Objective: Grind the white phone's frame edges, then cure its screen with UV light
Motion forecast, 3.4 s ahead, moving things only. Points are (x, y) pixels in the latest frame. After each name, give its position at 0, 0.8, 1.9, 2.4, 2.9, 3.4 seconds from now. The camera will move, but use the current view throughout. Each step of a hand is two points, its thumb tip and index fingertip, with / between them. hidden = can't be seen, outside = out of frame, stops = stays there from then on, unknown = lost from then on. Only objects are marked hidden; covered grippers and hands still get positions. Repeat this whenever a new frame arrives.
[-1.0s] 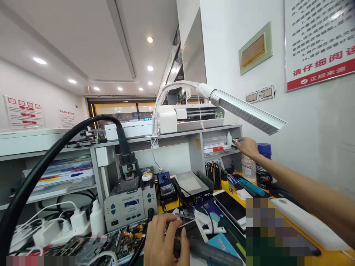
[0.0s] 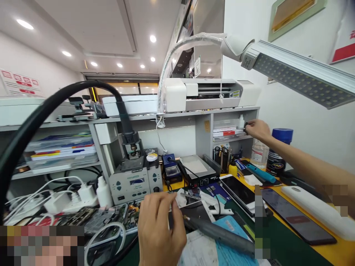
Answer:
white smartphone: (195, 214) (195, 214) (199, 220) (177, 212) (148, 217) (162, 230)
gray rotary grinder pen: (219, 233) (215, 206) (214, 187) (216, 180) (213, 198) (218, 199)
left hand: (175, 204)/(179, 197) (164, 206)/(168, 202) (198, 226)/(192, 220) (179, 212)/(171, 217) (154, 213)/(154, 209) (165, 219)/(164, 216)

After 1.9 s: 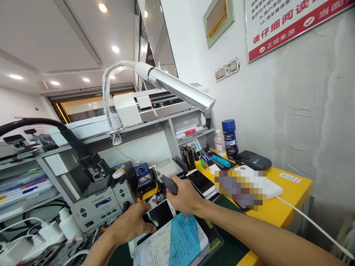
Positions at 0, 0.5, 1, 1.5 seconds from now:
white smartphone: (154, 221) (128, 222) (104, 235) (115, 242)
gray rotary grinder pen: (172, 186) (174, 180) (174, 196) (177, 196)
left hand: (153, 227)/(150, 223) (129, 221)/(126, 228) (111, 229)/(117, 224) (121, 231)/(121, 229)
right hand: (166, 192)/(166, 184) (167, 187)/(168, 182) (166, 206)/(168, 205) (166, 204)/(170, 206)

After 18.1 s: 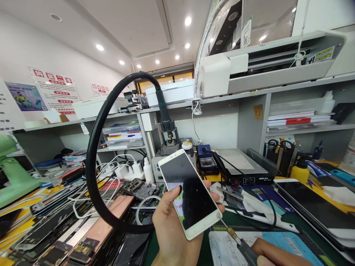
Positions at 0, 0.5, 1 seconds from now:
white smartphone: (189, 192) (189, 193) (222, 217)
left hand: (179, 185)/(200, 179) (179, 184)/(200, 180) (214, 213)/(250, 239)

